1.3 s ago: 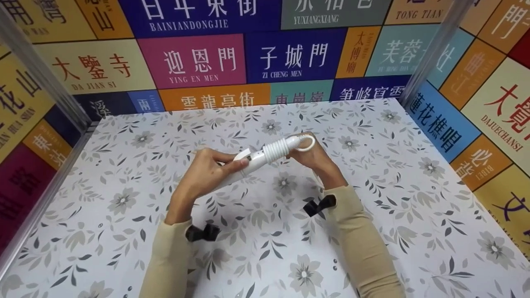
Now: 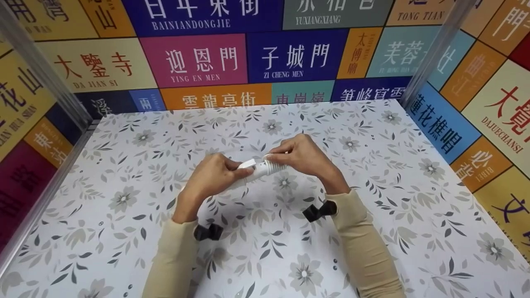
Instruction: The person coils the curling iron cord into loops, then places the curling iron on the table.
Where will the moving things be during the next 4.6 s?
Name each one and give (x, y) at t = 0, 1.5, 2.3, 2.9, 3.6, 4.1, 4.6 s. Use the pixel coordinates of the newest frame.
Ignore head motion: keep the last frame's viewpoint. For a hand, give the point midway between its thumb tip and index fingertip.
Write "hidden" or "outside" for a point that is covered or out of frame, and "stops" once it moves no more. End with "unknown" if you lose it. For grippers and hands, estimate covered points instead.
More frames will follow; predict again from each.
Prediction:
white curling iron with cord: (255, 171) (228, 143) (252, 167) (255, 183) (254, 172) (246, 157) (239, 149)
left hand: (255, 168) (230, 139) (249, 163) (252, 181) (251, 173) (246, 154) (240, 145)

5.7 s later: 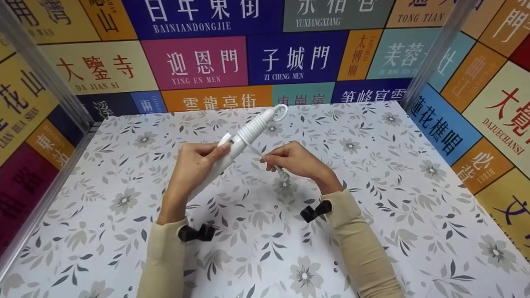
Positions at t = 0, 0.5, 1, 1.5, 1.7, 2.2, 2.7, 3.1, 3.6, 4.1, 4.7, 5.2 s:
white curling iron with cord: (233, 149) (253, 168) (257, 190) (257, 190) (256, 186) (250, 165) (246, 160) (244, 161) (244, 163) (245, 166) (247, 173) (249, 173)
left hand: (235, 144) (253, 162) (255, 184) (256, 186) (255, 182) (250, 162) (246, 157) (245, 158) (246, 158) (248, 159) (249, 164) (253, 165)
right hand: (269, 157) (281, 151) (276, 165) (270, 164) (268, 163) (265, 148) (263, 150) (260, 157) (255, 156) (256, 153) (262, 159) (270, 158)

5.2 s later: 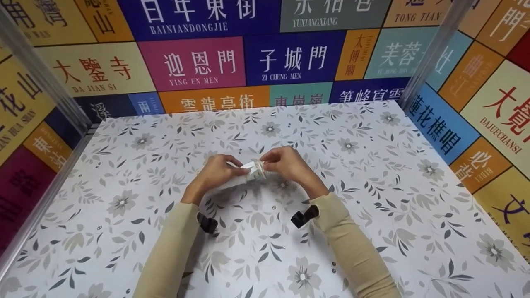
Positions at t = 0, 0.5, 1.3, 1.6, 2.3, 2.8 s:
left hand: (251, 166) (251, 164) (248, 163) (246, 165) (246, 168) (242, 159)
right hand: (268, 159) (283, 157) (286, 163) (285, 160) (286, 152) (287, 148)

